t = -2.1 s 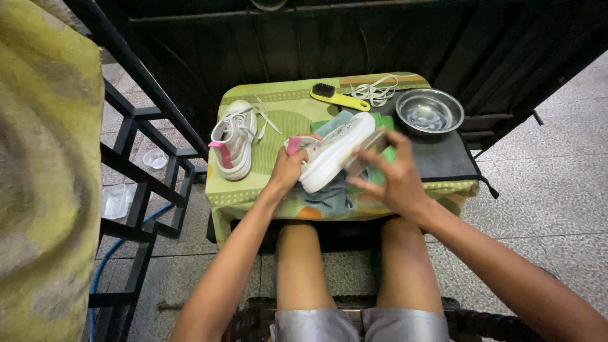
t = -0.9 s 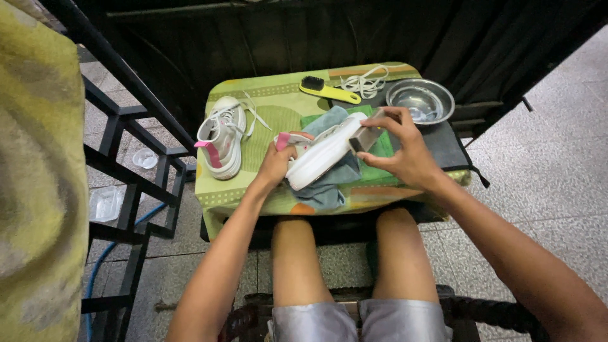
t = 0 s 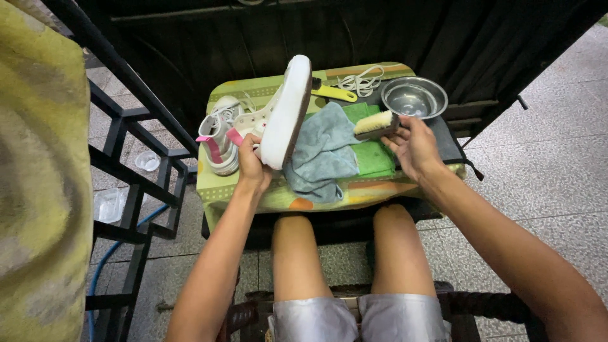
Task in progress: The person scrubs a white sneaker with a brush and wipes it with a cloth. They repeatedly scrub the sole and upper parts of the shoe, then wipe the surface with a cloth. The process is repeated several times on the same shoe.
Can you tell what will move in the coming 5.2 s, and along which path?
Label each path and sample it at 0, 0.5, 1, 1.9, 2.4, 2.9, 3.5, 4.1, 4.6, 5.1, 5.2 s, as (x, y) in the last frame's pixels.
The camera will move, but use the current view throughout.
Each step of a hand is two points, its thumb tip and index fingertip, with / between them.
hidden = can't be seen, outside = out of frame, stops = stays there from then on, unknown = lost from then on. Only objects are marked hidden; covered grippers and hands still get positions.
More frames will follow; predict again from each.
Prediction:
white unlaced high-top sneaker: (278, 116) (285, 117) (284, 117) (315, 131) (310, 139) (313, 121) (322, 142) (290, 116) (303, 112) (305, 125) (305, 120)
wooden scrub brush with pale bristles: (376, 125) (391, 130) (393, 138) stops
blue-grey cloth: (321, 154) (321, 154) (309, 161) (326, 144) (331, 121) (325, 166) (354, 102) (314, 166) (317, 171) (319, 183) (315, 191)
left hand: (265, 128)/(273, 129) (267, 136)/(273, 135) (261, 134)/(266, 129) (308, 150)/(310, 147) (304, 152)/(306, 149) (300, 153)/(299, 150) (312, 156)/(313, 148) (276, 144)/(272, 143) (296, 146)/(293, 144) (290, 152)/(289, 148) (287, 151)/(285, 148)
right hand: (401, 120)/(399, 115) (397, 147)/(415, 135) (332, 160)/(326, 149) (336, 112)/(347, 97) (338, 84)/(338, 91) (317, 179)/(315, 144) (356, 64)/(353, 78) (305, 182)/(298, 160) (311, 125)/(325, 112) (318, 142)/(327, 136) (306, 171)/(308, 162)

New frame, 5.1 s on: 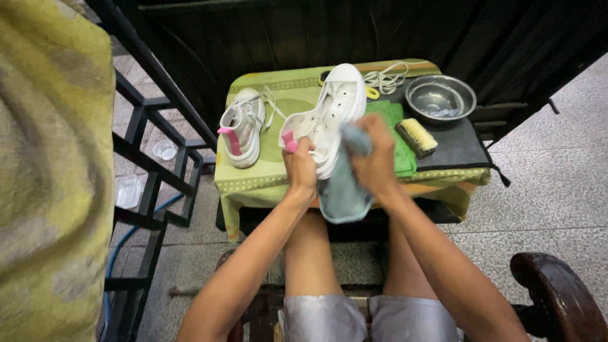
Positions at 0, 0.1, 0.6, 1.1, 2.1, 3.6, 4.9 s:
white unlaced high-top sneaker: (329, 119) (330, 113) (327, 121) (334, 111) (307, 99) (351, 167) (352, 166)
wooden scrub brush with pale bristles: (416, 137) (416, 137) (416, 137) (416, 137) (416, 137) (422, 131) (475, 31)
blue-grey cloth: (345, 178) (340, 186) (349, 169) (353, 176) (354, 131) (324, 115) (324, 115)
left hand: (313, 145)/(312, 141) (310, 144)/(308, 141) (315, 143)/(313, 136) (315, 142)/(318, 139) (288, 137)/(285, 134) (354, 147)/(339, 125) (354, 146)/(349, 133)
right hand: (343, 136)/(352, 131) (329, 165)/(331, 156) (348, 130)/(357, 128) (368, 108)/(347, 108) (375, 88)/(378, 80) (422, 151)/(438, 141) (474, 38)/(487, 18)

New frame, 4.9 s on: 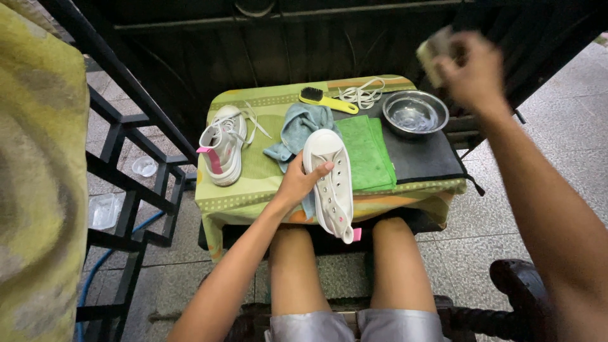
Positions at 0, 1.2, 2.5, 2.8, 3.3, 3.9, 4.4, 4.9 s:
white unlaced high-top sneaker: (331, 183) (337, 187) (352, 189) (351, 187) (354, 187) (358, 206) (358, 193) (338, 196)
wooden scrub brush with pale bristles: (438, 54) (351, 136) (363, 142) (362, 141) (359, 140) (340, 153) (363, 124) (353, 140)
left hand: (331, 164)/(327, 151) (344, 167)/(323, 156) (343, 176)/(323, 162) (342, 173)/(325, 164) (347, 177)/(327, 161) (347, 182)/(331, 158) (357, 179)/(335, 149) (346, 183)/(337, 151)
right hand: (438, 60)/(448, 42) (355, 147)/(349, 119) (349, 148)/(372, 128) (347, 148)/(373, 130) (344, 153)/(368, 129) (327, 181)/(336, 138) (350, 149)/(362, 108) (343, 165)/(350, 125)

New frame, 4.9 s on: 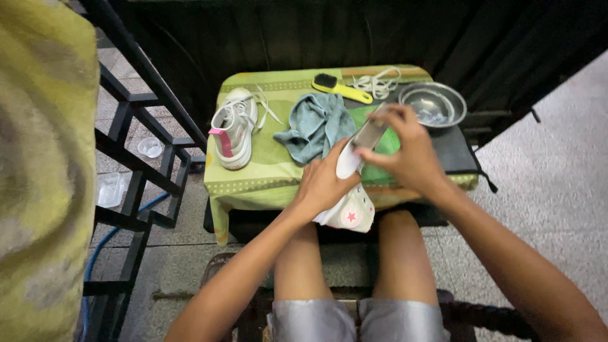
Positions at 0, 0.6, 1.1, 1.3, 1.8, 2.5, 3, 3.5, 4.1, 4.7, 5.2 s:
wooden scrub brush with pale bristles: (371, 129) (379, 125) (371, 138) (380, 123) (370, 136) (386, 123) (386, 118) (381, 121) (383, 122) (369, 141) (378, 128)
left hand: (359, 174)/(352, 140) (360, 174)/(353, 139) (362, 176)/(350, 143) (363, 174)/(353, 142) (364, 177)/(353, 144) (365, 174)/(349, 146) (367, 173)/(350, 146) (371, 175)/(352, 146) (369, 177)/(349, 152) (365, 176)/(351, 149) (361, 173)/(348, 153)
right hand: (357, 155)/(368, 114) (364, 147)/(379, 113) (355, 163)/(363, 123) (363, 141)/(374, 106) (359, 166)/(361, 125) (370, 152)/(377, 116) (370, 146)/(379, 110) (368, 147)/(374, 114) (364, 158)/(364, 124) (359, 173)/(360, 131) (364, 161)/(373, 125)

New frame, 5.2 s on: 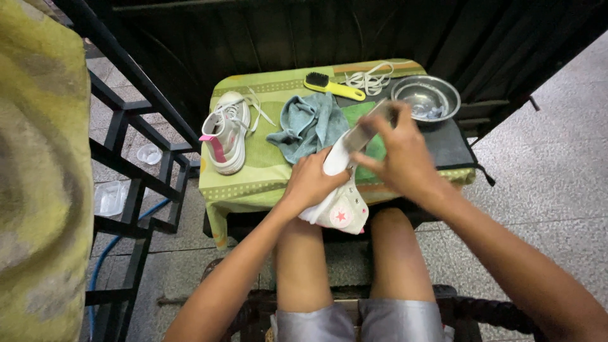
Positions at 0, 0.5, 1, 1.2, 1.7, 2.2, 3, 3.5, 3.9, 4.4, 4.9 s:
wooden scrub brush with pale bristles: (369, 126) (373, 121) (370, 123) (358, 133) (364, 132) (362, 133) (360, 132) (369, 127) (377, 124) (383, 124) (387, 121)
right hand: (357, 160)/(363, 124) (355, 157)/(367, 121) (354, 158)/(365, 120) (348, 167)/(354, 126) (355, 163)/(356, 124) (353, 162)/(353, 124) (349, 164)/(353, 129) (358, 159)/(362, 124) (364, 147)/(373, 115) (367, 141)/(382, 113) (378, 123)/(389, 107)

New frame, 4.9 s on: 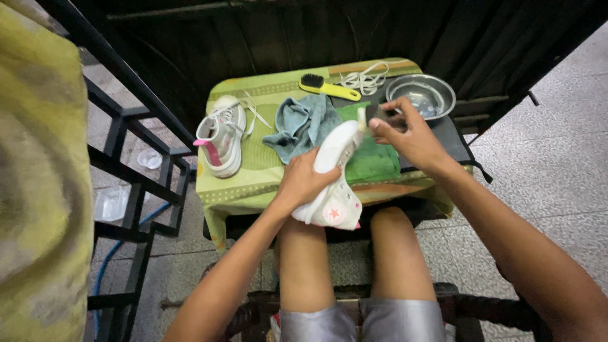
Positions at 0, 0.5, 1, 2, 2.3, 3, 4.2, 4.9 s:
white unlaced high-top sneaker: (333, 177) (337, 181) (338, 184) (341, 186) (340, 184) (335, 179) (299, 143) (326, 181)
wooden scrub brush with pale bristles: (379, 120) (377, 117) (377, 119) (381, 116) (385, 117) (385, 120) (380, 142) (380, 142)
blue-grey cloth: (303, 126) (303, 126) (303, 126) (303, 126) (303, 126) (303, 126) hidden (309, 137)
left hand: (343, 169)/(327, 160) (350, 174)/(333, 151) (351, 177)/(338, 152) (353, 181)/(338, 153) (353, 175)/(336, 152) (347, 173)/(333, 154) (295, 137)/(296, 135) (319, 162)/(321, 154)
right hand: (370, 122)/(381, 106) (368, 125)/(372, 105) (370, 133)/(369, 106) (366, 134)/(377, 107) (379, 127)/(382, 106) (378, 129)/(386, 111) (324, 130)/(325, 114) (313, 88)/(309, 85)

